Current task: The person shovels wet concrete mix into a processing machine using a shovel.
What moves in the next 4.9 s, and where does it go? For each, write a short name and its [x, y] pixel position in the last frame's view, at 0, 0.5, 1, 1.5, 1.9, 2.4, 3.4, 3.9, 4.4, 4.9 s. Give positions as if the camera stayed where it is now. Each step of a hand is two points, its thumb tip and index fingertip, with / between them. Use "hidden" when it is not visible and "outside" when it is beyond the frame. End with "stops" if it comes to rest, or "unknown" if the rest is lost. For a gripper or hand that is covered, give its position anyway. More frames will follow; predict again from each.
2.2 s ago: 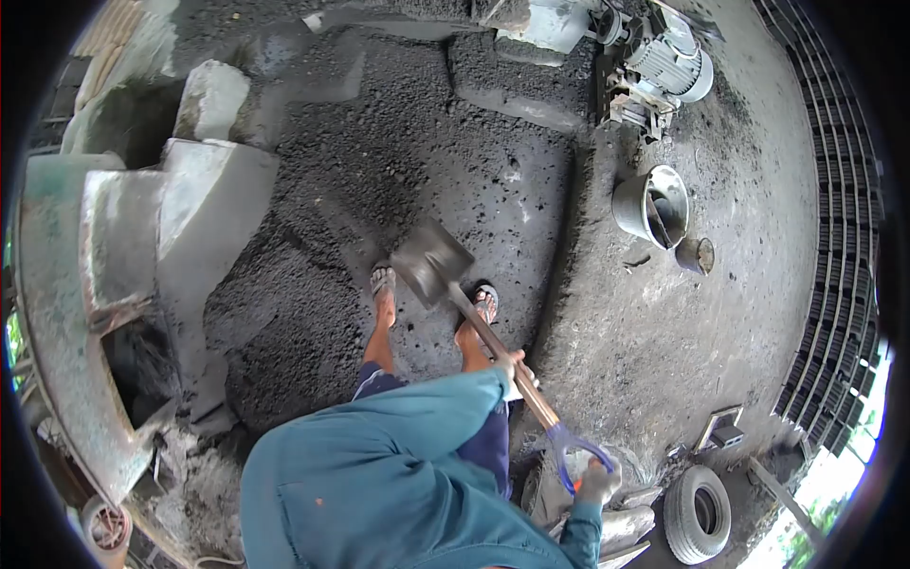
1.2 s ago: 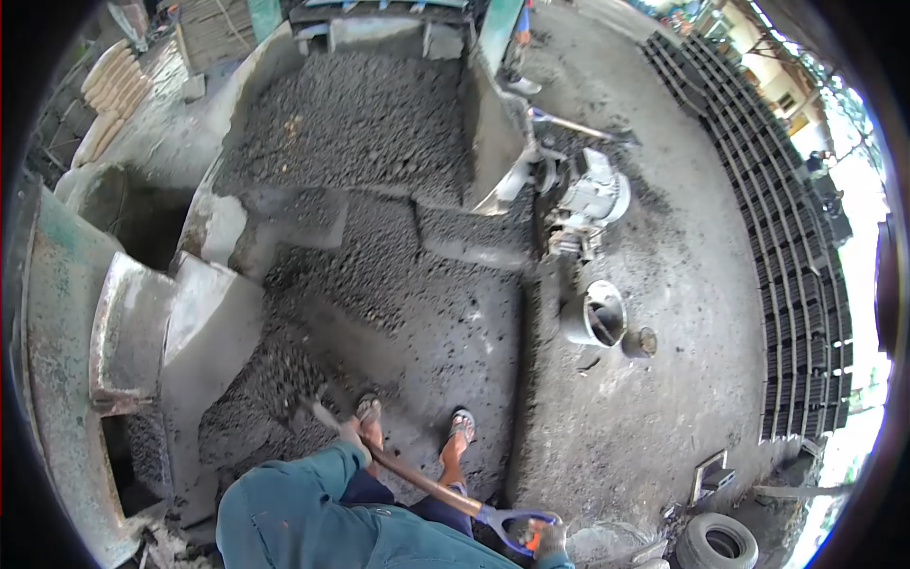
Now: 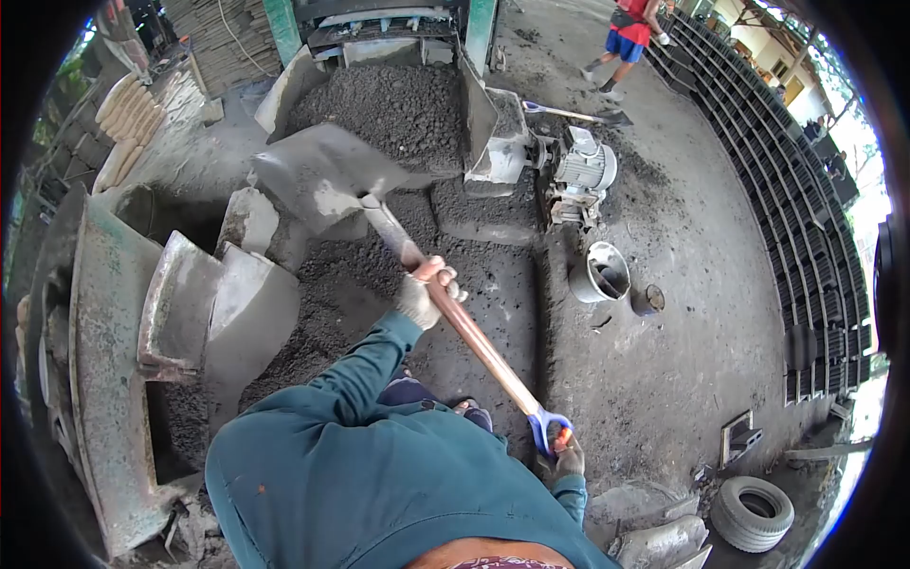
shovel with blue handle: [441, 296] [436, 258] [394, 144] [422, 208] [473, 307] [433, 186] [394, 184] [346, 87] [419, 227] [390, 324]
left hand: [437, 262]/[436, 270] [441, 211]/[433, 219] [402, 115]/[394, 124] [429, 171]/[421, 178] [493, 290]/[481, 296] [446, 164]/[440, 169] [387, 163]/[441, 179] [347, 87]/[361, 92] [386, 207]/[398, 208] [350, 322]/[353, 329]
right hand: [556, 441]/[558, 433] [559, 458]/[560, 456] [482, 331]/[477, 333] [525, 413]/[523, 414] [542, 524]/[540, 523] [499, 402]/[499, 401] unknown

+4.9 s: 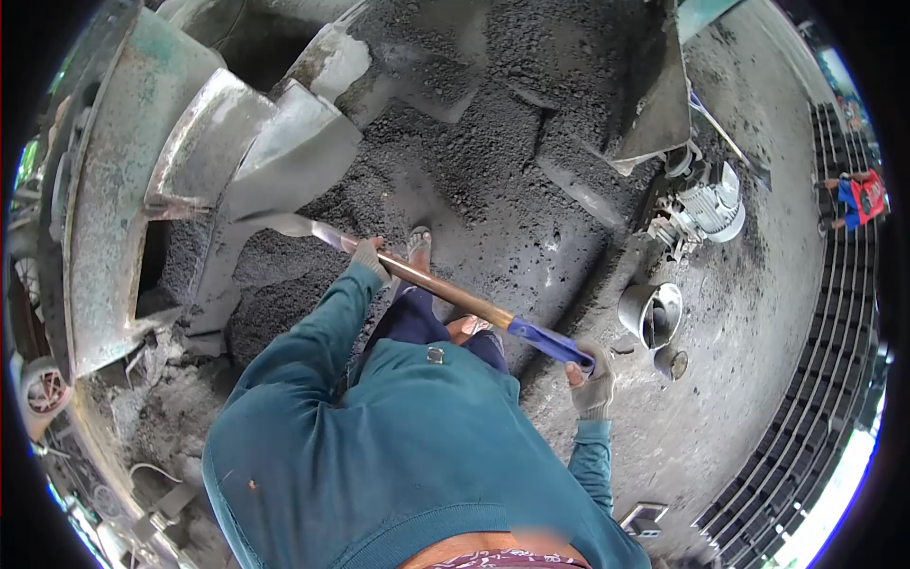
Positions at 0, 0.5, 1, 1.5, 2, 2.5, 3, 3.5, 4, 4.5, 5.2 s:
shovel with blue handle: [419, 277] [494, 232] [454, 195] [434, 211] [534, 315] [492, 185] [461, 163] [478, 290] [465, 241] [447, 429] [407, 427]
left hand: [382, 238]/[382, 246] [508, 228]/[507, 232] [457, 190]/[458, 195] [509, 241]/[508, 250] [554, 316]/[554, 324] [497, 180]/[496, 182] [469, 159]/[471, 161] [463, 255]/[464, 262] [482, 227]/[481, 233] [413, 427]/[419, 429] [376, 419]/[381, 422]
right hand: [570, 359]/[584, 347] [576, 296]/[581, 295] [541, 232]/[546, 229] [561, 331]/[558, 328] [611, 416]/[612, 416] [563, 226]/[564, 227] [537, 209]/[539, 209] [593, 349]/[591, 350] [605, 328]/[600, 329] [546, 339]/[548, 333] [380, 400]/[390, 396]

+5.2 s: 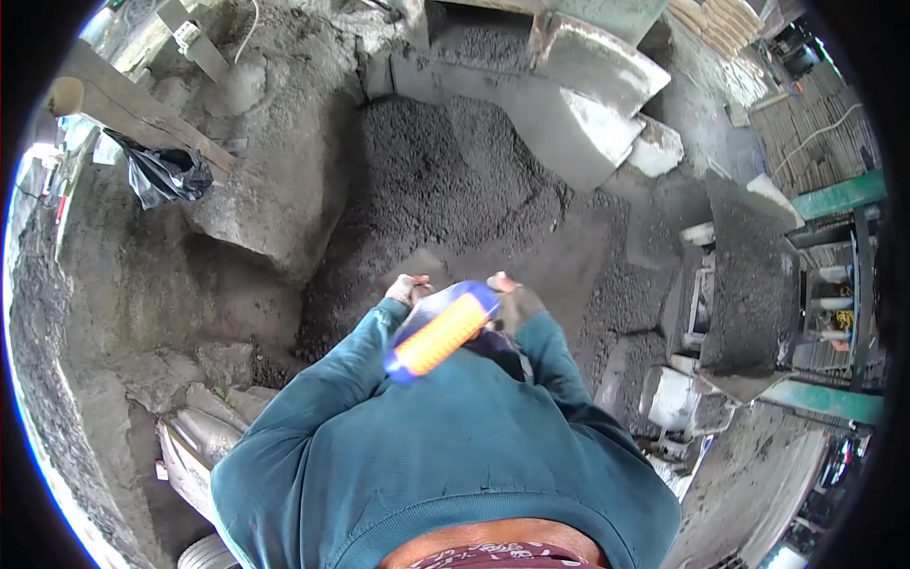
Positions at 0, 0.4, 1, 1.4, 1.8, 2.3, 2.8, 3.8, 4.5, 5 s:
shovel with blue handle: [444, 310] [459, 233] [351, 237] [314, 276] [361, 221] [527, 156] [638, 140] [334, 264] [401, 244] [647, 81]
left hand: [421, 276]/[422, 282] [300, 252]/[349, 253] [262, 339]/[270, 353] [256, 332]/[264, 339] [266, 282]/[274, 290] [362, 152]/[370, 167] [516, 141]/[512, 123] [265, 329]/[274, 333] [286, 293]/[293, 307] [504, 20]/[504, 29]
right hand: [501, 275]/[488, 283] [511, 204]/[514, 208] [359, 220]/[361, 224] [307, 277]/[309, 277] [368, 209]/[369, 212] [554, 149]/[554, 150] [691, 160]/[688, 162] [333, 256]/[333, 258] [401, 234]/[401, 238] [688, 105]/[685, 108]

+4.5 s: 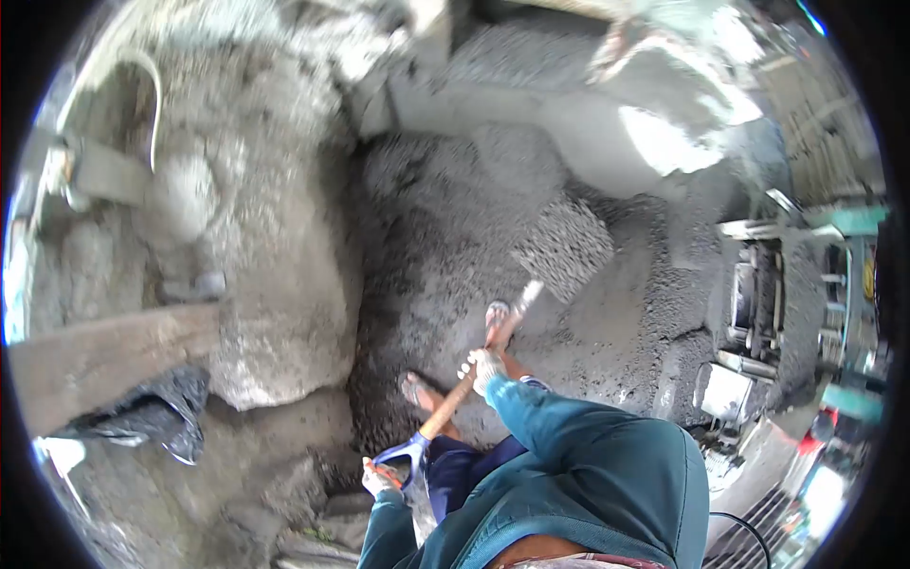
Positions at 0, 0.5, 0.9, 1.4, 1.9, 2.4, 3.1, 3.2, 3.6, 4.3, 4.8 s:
shovel with blue handle: [481, 363] [831, 257] [797, 352] [610, 376] [657, 345] [619, 368] [552, 330] [572, 301] [593, 261] [514, 356] [534, 343]
left hand: [363, 456]/[379, 469] [785, 208]/[766, 206] [701, 384]/[712, 377] [508, 519]/[503, 508] [620, 281]/[618, 293] [555, 294]/[550, 296] [574, 330]/[569, 328] [596, 287]/[590, 284] [593, 192]/[577, 193] [525, 340]/[520, 341] [551, 339]/[542, 337]
right hand: [475, 348]/[475, 351] [830, 241]/[827, 243] [806, 333]/[800, 338] [624, 307]/[622, 312] [676, 332]/[651, 329] [769, 481]/[777, 446] [569, 511]/[565, 515] [576, 495]/[572, 499] [606, 475]/[603, 478] [597, 503]/[594, 501] [573, 502]/[570, 502]

